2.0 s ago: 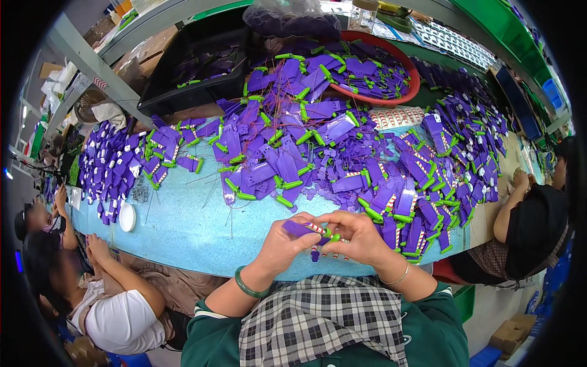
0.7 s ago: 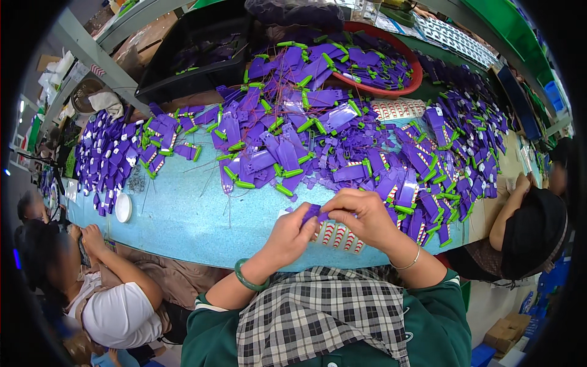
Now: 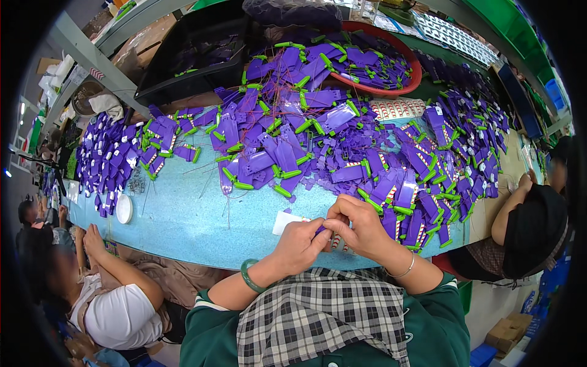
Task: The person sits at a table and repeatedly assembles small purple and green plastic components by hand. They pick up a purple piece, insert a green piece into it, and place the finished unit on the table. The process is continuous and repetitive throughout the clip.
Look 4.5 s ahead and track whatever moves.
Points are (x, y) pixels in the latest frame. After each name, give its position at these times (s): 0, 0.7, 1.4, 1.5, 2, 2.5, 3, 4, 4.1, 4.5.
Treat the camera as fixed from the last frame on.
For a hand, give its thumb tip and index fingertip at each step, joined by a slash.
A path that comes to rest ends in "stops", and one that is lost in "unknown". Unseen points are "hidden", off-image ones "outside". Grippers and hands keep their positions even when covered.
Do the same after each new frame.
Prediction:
purple plastic toy body with green end: (290, 183) (286, 200) (282, 213) (284, 213) (284, 217) (295, 212) (295, 214) (313, 237) (313, 234) (299, 231)
red and white chevron sticker: hidden (303, 229) (298, 224) (297, 223) (302, 216) (309, 212) (308, 216) (303, 239) (319, 241) (310, 228)
left hand: (331, 232)/(329, 234) (281, 190)/(281, 183) (289, 216)/(292, 207) (292, 218)/(296, 211) (300, 223)/(303, 221) (297, 223)/(300, 196) (305, 229)/(305, 202) (313, 228)/(322, 248) (311, 232)/(312, 236) (296, 237)/(298, 242)
right hand: (325, 224)/(333, 219) (337, 230)/(340, 215) (311, 227)/(308, 224) (310, 226)/(307, 222) (310, 222)/(312, 214) (307, 223)/(313, 219) (308, 224)/(315, 222) (313, 223)/(301, 218) (326, 209)/(307, 202) (315, 209)/(311, 209)

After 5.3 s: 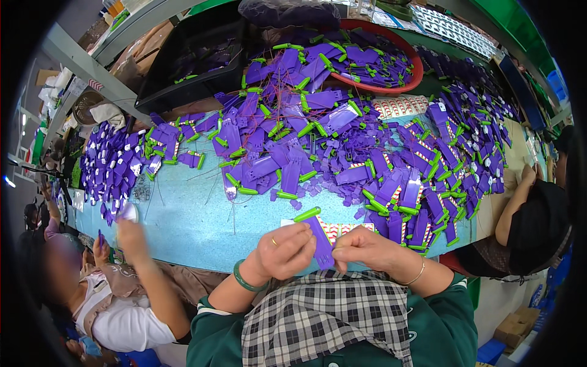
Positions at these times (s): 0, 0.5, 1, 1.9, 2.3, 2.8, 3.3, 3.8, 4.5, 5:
purple plastic toy body with green end: (317, 239) (358, 184) (351, 189) (303, 248) (207, 210) (275, 208) (321, 231) (337, 233) hidden hidden
purple plastic toy body with green end: (290, 179) (290, 179) (290, 179) (290, 179) (290, 179) (290, 179) (290, 179) (290, 179) (244, 189) (302, 227)
red and white chevron sticker: (327, 233) (370, 188) (363, 190) (270, 198) (216, 202) hidden hidden hidden hidden hidden
small purple plastic cap: hidden hidden hidden hidden hidden (317, 203) (329, 221) hidden hidden hidden
left hand: (306, 242)/(309, 243) (317, 150)/(311, 148) (309, 173)/(305, 163) (313, 256)/(308, 250) (211, 201)/(213, 195) (278, 207)/(284, 204) (331, 235)/(328, 230) (351, 236)/(345, 230) (256, 196)/(252, 188) (316, 234)/(313, 231)
right hand: (333, 254)/(338, 265) (358, 201)/(355, 191) (356, 205)/(356, 178) (326, 250)/(318, 238) (325, 193)/(321, 190) (326, 206)/(317, 198) (332, 223)/(337, 214) (349, 219)/(355, 213) (324, 230)/(324, 223) (323, 230)/(324, 221)

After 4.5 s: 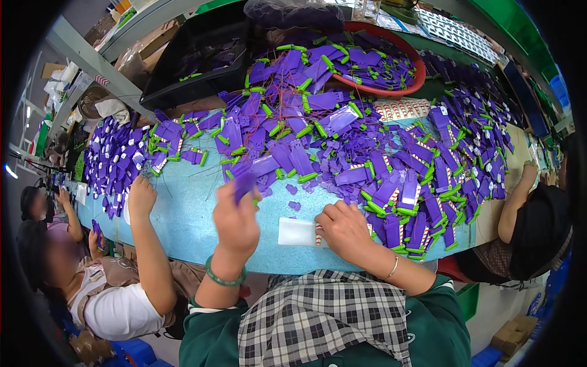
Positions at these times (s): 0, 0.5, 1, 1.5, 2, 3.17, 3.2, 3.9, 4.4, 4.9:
purple plastic toy body with green end: (243, 186) (301, 227) (298, 212) (302, 213) (307, 219) (308, 231) (308, 231) (317, 227) (351, 197) (331, 194)
red and white chevron sticker: (319, 235) (318, 225) (317, 213) (315, 215) (318, 222) (318, 232) (319, 233) (327, 229) (364, 194) (344, 194)
left hand: (255, 194)/(251, 186) (314, 234)/(312, 231) (303, 221)/(306, 203) (304, 228)/(309, 198) (317, 232)/(320, 216) (305, 234)/(302, 237) (305, 236)/(302, 239) (307, 227)/(308, 227) (328, 156)/(318, 152) (309, 195)/(306, 180)
right hand: (322, 230)/(322, 224) (321, 230)/(322, 221) (316, 223)/(319, 219) (315, 226)/(320, 221) (319, 224)/(330, 225) (320, 216)/(318, 221) (319, 216)/(320, 222) (335, 236)/(335, 237) (358, 206)/(355, 192) (344, 207)/(340, 186)

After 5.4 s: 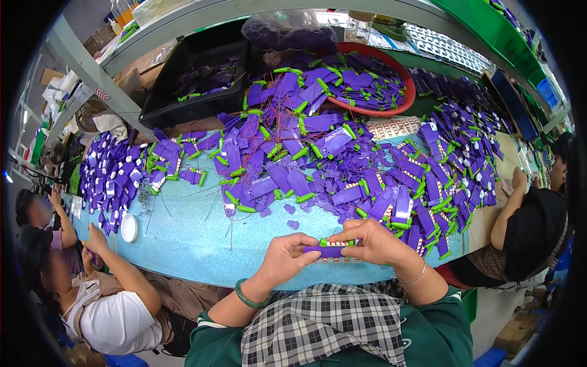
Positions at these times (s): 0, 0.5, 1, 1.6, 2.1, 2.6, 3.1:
purple plastic toy body with green end: (327, 250) (298, 253) (199, 224) (240, 223) (294, 233) (315, 243) (341, 246)
red and white chevron sticker: (338, 244) (310, 251) (210, 223) (248, 221) hidden hidden hidden
small purple plastic cap: hidden hidden hidden (282, 233) (311, 235) (320, 236) hidden
left hand: (316, 253)/(317, 242) (305, 262)/(307, 257) (201, 218)/(202, 209) (235, 215)/(243, 209) (296, 232)/(302, 230) (322, 246)/(319, 245) (338, 238)/(338, 236)
right hand: (341, 254)/(326, 240) (317, 255)/(319, 249) (303, 227)/(298, 222) (290, 242)/(284, 237) (313, 230)/(314, 231) (321, 236)/(330, 233) (349, 221)/(356, 219)

